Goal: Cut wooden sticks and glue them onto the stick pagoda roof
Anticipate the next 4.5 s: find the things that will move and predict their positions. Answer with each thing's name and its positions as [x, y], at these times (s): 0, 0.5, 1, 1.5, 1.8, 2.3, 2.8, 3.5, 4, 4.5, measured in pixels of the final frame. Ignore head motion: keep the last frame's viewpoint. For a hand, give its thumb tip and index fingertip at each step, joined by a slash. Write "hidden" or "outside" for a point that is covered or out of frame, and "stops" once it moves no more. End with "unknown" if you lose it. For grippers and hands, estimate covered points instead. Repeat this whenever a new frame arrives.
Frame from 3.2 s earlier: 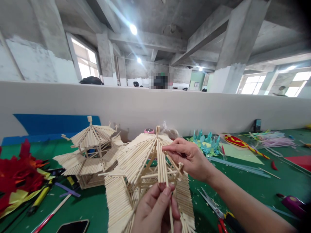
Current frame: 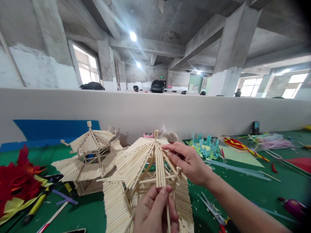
long wooden stick: [167, 206] [168, 210] [168, 209] outside outside outside outside outside outside outside
scissors with red and yellow handles: [220, 219] [220, 219] [220, 219] [220, 219] [220, 219] outside outside outside outside outside
right hand: [170, 155]/[160, 149] [170, 157]/[159, 155] [170, 158]/[160, 154] [193, 153]/[187, 141] [248, 198]/[251, 201] outside outside/[249, 231] outside outside outside

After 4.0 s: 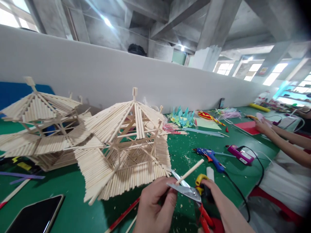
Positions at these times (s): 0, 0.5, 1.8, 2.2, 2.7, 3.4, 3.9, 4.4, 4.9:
long wooden stick: [176, 184] [175, 182] hidden hidden [177, 191] [183, 195] [181, 194] [182, 201] [187, 207]
scissors with red and yellow handles: [199, 199] [195, 195] hidden hidden [195, 201] [198, 205] [197, 204] [196, 207] [199, 209]
right hand: [204, 201]/[195, 184] [199, 193]/[193, 184] unknown

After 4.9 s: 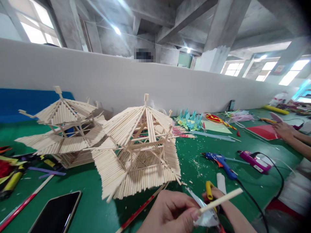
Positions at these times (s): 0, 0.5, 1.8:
long wooden stick: [199, 212] [190, 193] [170, 202]
scissors with red and yellow handles: [210, 216] [220, 179] [210, 177]
left hand: [204, 215]/[212, 232] [188, 196]/[193, 208] [176, 197]/[181, 194]
right hand: [198, 188]/[201, 198] [216, 187]/[217, 174] [196, 195]/[190, 194]

